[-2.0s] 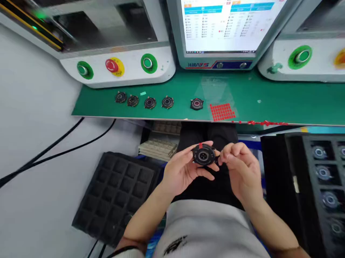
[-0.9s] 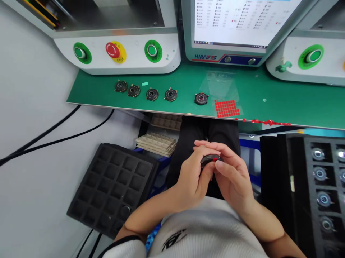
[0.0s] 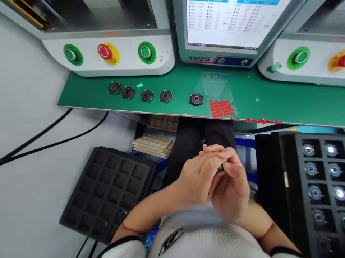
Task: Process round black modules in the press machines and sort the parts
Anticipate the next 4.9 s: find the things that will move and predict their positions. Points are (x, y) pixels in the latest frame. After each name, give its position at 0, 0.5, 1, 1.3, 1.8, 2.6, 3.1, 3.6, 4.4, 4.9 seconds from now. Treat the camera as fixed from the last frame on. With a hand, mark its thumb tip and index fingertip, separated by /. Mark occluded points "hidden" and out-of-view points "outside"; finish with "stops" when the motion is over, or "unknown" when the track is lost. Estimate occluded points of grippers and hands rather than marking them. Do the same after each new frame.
round black watch module: (220, 168) (215, 166) (220, 172) (219, 174) (220, 174) (222, 158) (217, 158) (216, 145) (233, 143) hidden
left hand: (221, 172)/(234, 159) (215, 152)/(224, 165) (222, 157)/(230, 171) (220, 151)/(226, 173) (220, 155)/(230, 172) unknown
right hand: (223, 162)/(222, 161) (216, 199)/(234, 152) (213, 185)/(246, 152) (215, 191)/(244, 164) (218, 190)/(247, 165) (239, 193)/(240, 172) (229, 178)/(227, 164) (216, 157)/(234, 151) (228, 149)/(244, 149) unknown

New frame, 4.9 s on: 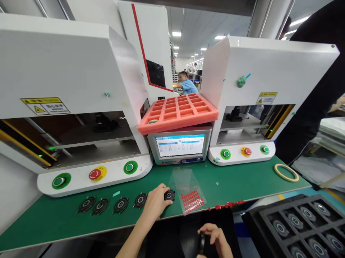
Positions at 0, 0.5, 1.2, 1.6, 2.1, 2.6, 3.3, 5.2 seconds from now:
round black watch module: (169, 195) (171, 196) (177, 179) (182, 180) (183, 178) (184, 177) stops
left hand: (169, 200)/(171, 192) (170, 201)/(171, 197) (183, 185)/(182, 176) (184, 183)/(183, 175) (185, 182)/(184, 175) (186, 179)/(184, 170) (185, 181)/(186, 173) (128, 157)/(126, 149)

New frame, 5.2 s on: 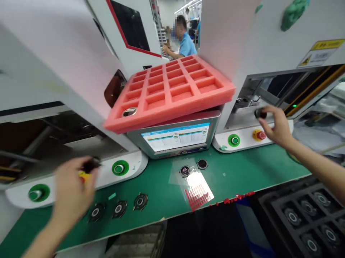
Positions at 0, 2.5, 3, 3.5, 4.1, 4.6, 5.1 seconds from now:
round black watch module: (202, 164) (244, 97) (243, 99) (240, 101) (240, 101) hidden hidden
round black watch module: (91, 165) (163, 190) (163, 190) (163, 190) (164, 188) (189, 197) (222, 208)
round black watch module: (260, 113) (231, 168) stops
right hand: (253, 118)/(253, 111) (238, 98)/(239, 94) (235, 94)/(237, 91) (220, 128)/(221, 133) (182, 159)/(185, 154) unknown

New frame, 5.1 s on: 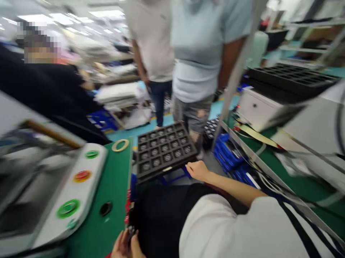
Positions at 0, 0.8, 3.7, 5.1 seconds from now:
round black watch module: (129, 235) (161, 176) (171, 171) (174, 208)
left hand: (136, 233)/(126, 231) (157, 180)/(155, 178) unknown
right hand: (187, 169)/(189, 165) (174, 146)/(176, 142) (170, 176)/(171, 174) (170, 210)/(162, 212)

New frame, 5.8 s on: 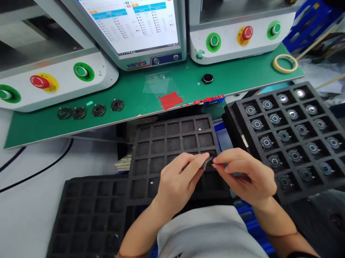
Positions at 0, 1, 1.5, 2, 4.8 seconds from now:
round black watch module: (209, 163) (202, 160) (177, 136) (182, 138) hidden
empty black foam tray: (172, 158) (172, 158) (172, 158) (172, 158) (305, 139)
small red sticker: hidden hidden hidden (178, 181) (190, 79)
left hand: (202, 165)/(209, 156) (195, 164)/(202, 154) (179, 138)/(177, 132) (182, 141)/(181, 134) (215, 71)/(215, 73)
right hand: (219, 167)/(223, 178) (213, 168)/(212, 176) (186, 185)/(201, 176) (185, 175)/(196, 165) outside

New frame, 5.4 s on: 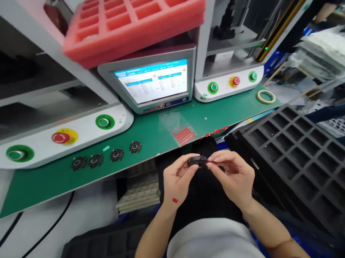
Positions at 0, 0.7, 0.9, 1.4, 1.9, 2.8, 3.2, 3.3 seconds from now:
round black watch module: (198, 161) (201, 172) (215, 171) (217, 167) (203, 159) (265, 138) (261, 139) (261, 138)
small red sticker: (175, 200) (181, 212) (189, 210) (195, 210) (199, 198) (203, 191) (194, 191) (192, 190)
small red sticker: (208, 162) (209, 169) (212, 169) (219, 169) (215, 177) (208, 188) (199, 187) (198, 186)
left hand: (198, 163)/(199, 156) (201, 176)/(204, 168) (207, 175)/(212, 167) (207, 169)/(210, 164) (202, 159)/(203, 150) (219, 162)/(220, 162) (210, 162)/(210, 163) (209, 162)/(209, 163)
right hand: (209, 165)/(214, 163) (210, 174)/(217, 171) (217, 174)/(226, 174) (222, 174)/(231, 183) (200, 195)/(210, 182) (263, 136)/(263, 133) (249, 141)/(260, 131) (248, 140)/(260, 130)

